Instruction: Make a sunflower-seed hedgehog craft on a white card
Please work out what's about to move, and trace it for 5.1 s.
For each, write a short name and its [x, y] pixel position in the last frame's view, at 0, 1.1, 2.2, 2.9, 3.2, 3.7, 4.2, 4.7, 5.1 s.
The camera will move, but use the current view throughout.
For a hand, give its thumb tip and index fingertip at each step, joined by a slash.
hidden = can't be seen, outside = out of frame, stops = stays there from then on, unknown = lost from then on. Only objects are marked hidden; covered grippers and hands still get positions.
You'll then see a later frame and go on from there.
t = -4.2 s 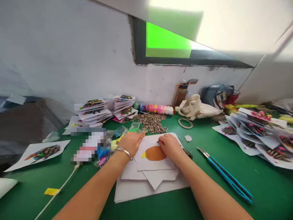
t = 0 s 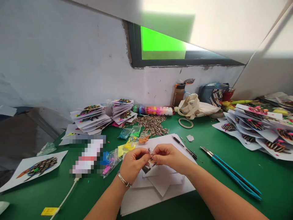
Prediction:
small clear bag of dark clay: [148, 164] [147, 169] [149, 170] [146, 165] [137, 158] [130, 149] [128, 146] [124, 150] [124, 150]
left hand: [152, 155]/[150, 156] [153, 156]/[151, 161] [156, 157]/[150, 167] [151, 151]/[149, 159] [141, 144]/[139, 149] [131, 140]/[129, 138] [131, 143]/[131, 135] [152, 151]/[156, 160] [152, 153]/[154, 156]
right hand: [151, 158]/[154, 159] [153, 161]/[157, 166] [153, 161]/[152, 161] [156, 146]/[153, 147] [157, 146]/[161, 150] [156, 147]/[160, 152] [155, 148]/[158, 153] [153, 155]/[150, 159] [153, 158]/[148, 157]

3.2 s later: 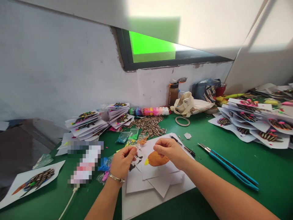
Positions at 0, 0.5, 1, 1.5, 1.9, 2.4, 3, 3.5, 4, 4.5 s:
small clear bag of dark clay: [136, 161] [130, 152] [127, 150] [123, 154] stops
left hand: [139, 147]/[138, 152] [129, 144]/[127, 142] [129, 147]/[128, 139] [149, 153]/[154, 161] [150, 155]/[153, 157] [151, 155]/[153, 159] [152, 155]/[152, 160] [151, 155]/[152, 159] [151, 155]/[153, 161] [142, 149]/[144, 156]
right hand: [154, 147]/[159, 151] [154, 148]/[158, 153] [153, 150]/[157, 155] [152, 157]/[149, 161] [151, 159]/[147, 159] [151, 157]/[147, 160] [152, 158]/[148, 160] [152, 157]/[149, 162] [151, 159]/[149, 163] [152, 152]/[153, 152]

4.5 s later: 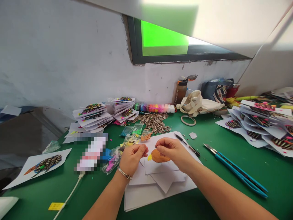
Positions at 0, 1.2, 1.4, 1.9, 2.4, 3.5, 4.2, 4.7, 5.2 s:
left hand: [147, 144]/[148, 151] [162, 169]/[162, 167] [162, 170]/[162, 167] [162, 170]/[163, 166] stops
right hand: [157, 148]/[157, 148] [173, 160]/[170, 164] [172, 160]/[170, 166] [170, 162]/[166, 165] [173, 162]/[168, 166] [175, 165]/[165, 164] [176, 165]/[167, 164] [178, 167]/[169, 168] [177, 166]/[168, 167]

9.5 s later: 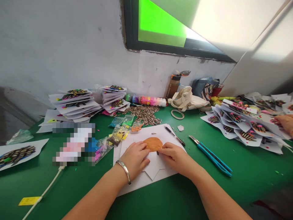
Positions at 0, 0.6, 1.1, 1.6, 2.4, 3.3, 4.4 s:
left hand: [148, 160]/[151, 154] [148, 159]/[151, 153] [148, 159]/[151, 154] [148, 160]/[151, 154] [148, 160]/[151, 154] [149, 159]/[151, 154] [139, 142]/[143, 139]

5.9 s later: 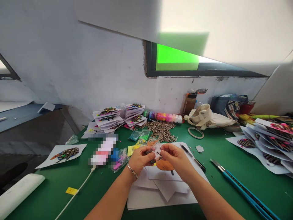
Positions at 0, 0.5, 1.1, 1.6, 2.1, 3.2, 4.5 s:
left hand: [158, 153]/[156, 150] [158, 154]/[155, 151] [158, 154]/[156, 152] [156, 149]/[152, 142] [156, 148]/[152, 151] [157, 148]/[155, 153] [155, 145]/[152, 152]
right hand: [160, 151]/[160, 151] [161, 153]/[162, 151] [157, 159]/[154, 155] [159, 153]/[159, 157] [157, 160]/[155, 158] [158, 151]/[156, 157] [160, 155]/[155, 156]

